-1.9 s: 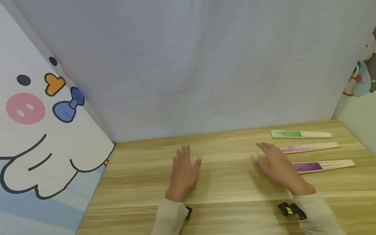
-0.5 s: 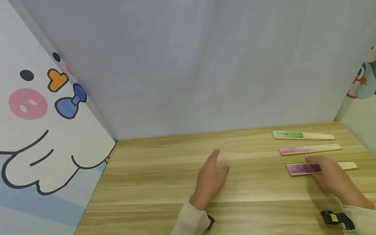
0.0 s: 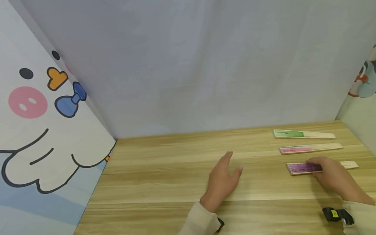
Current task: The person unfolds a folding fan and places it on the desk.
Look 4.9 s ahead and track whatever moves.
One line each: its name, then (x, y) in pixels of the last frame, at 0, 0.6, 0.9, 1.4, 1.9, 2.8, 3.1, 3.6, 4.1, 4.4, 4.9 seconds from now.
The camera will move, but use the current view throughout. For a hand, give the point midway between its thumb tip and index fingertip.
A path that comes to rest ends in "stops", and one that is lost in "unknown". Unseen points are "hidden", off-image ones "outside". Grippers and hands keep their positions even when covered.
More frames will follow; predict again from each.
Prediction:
purple folding fan: (321, 167) (323, 173) (322, 172) (297, 166) (271, 160) (254, 163) (251, 163) (249, 158) (246, 154) (244, 150) (242, 146)
left hand: (230, 157) (237, 159) (239, 160) (242, 159) (244, 154) (245, 159) (243, 159) (237, 157) (229, 155) (225, 153) (219, 152)
right hand: (302, 164) (303, 166) (300, 166) (283, 160) (260, 152) (245, 152) (246, 152) (247, 151) (250, 149) (252, 147) (253, 147)

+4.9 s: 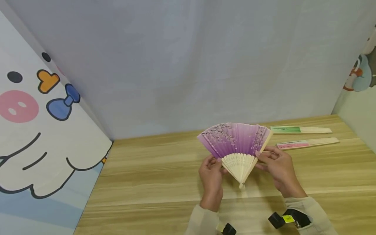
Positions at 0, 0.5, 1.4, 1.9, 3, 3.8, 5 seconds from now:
purple folding fan: (238, 149) (235, 145) (230, 139) (228, 137) (206, 134) (178, 142) (164, 154)
left hand: (216, 154) (210, 153) (202, 153) (197, 153) (177, 151) (153, 159) (141, 165)
right hand: (251, 149) (254, 148) (253, 147) (252, 148) (230, 148) (201, 149) (185, 155)

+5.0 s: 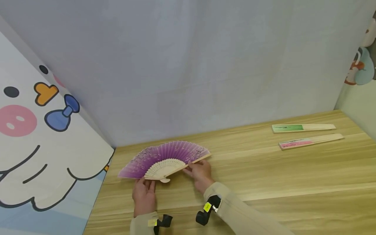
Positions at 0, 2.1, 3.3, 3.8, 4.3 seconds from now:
left hand: (143, 172) (138, 174) (161, 165) (173, 164) (184, 163)
right hand: (187, 158) (197, 157) (217, 149) (226, 147) (234, 144)

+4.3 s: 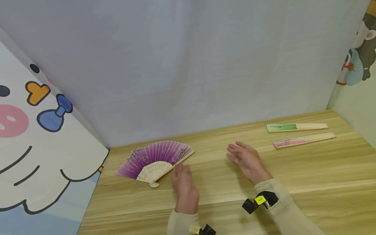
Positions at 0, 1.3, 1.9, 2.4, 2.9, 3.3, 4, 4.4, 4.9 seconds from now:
pink and white folding fan: (304, 140) (304, 140) (304, 140) (304, 140) (304, 140) (304, 140) (304, 140) (304, 145) (292, 145)
left hand: (180, 163) (199, 162) (206, 162) (213, 161) (219, 161) (226, 161) (232, 161) (236, 160) (244, 159)
right hand: (230, 144) (262, 138) (278, 135) (289, 132) (291, 131) (297, 132) (296, 136) (293, 140) (282, 143)

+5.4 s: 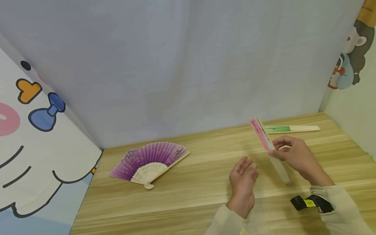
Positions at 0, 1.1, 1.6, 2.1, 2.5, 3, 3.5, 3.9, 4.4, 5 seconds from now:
pink and white folding fan: (270, 150) (259, 159) (258, 159) (258, 158) (257, 156) (256, 154) (256, 151) (255, 150) (254, 147) (251, 145)
left hand: (246, 158) (254, 160) (252, 160) (251, 161) (249, 161) (246, 159) (244, 159) (241, 159) (239, 158) (233, 159)
right hand: (262, 147) (255, 154) (253, 154) (255, 153) (257, 153) (258, 153) (258, 152) (258, 152) (260, 151) (262, 150)

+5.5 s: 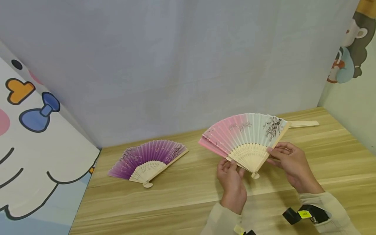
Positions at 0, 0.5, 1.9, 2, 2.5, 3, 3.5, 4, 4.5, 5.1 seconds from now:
pink and white folding fan: (248, 142) (246, 140) (241, 138) (239, 137) (238, 137) (236, 137) (235, 142) (235, 144) (235, 145) (233, 146)
left hand: (228, 155) (224, 155) (215, 155) (214, 155) (211, 156) (211, 156) (212, 156) (213, 158) (210, 158) (206, 162)
right hand: (261, 146) (261, 146) (258, 146) (258, 147) (255, 147) (255, 147) (253, 148) (252, 147) (252, 148) (253, 150)

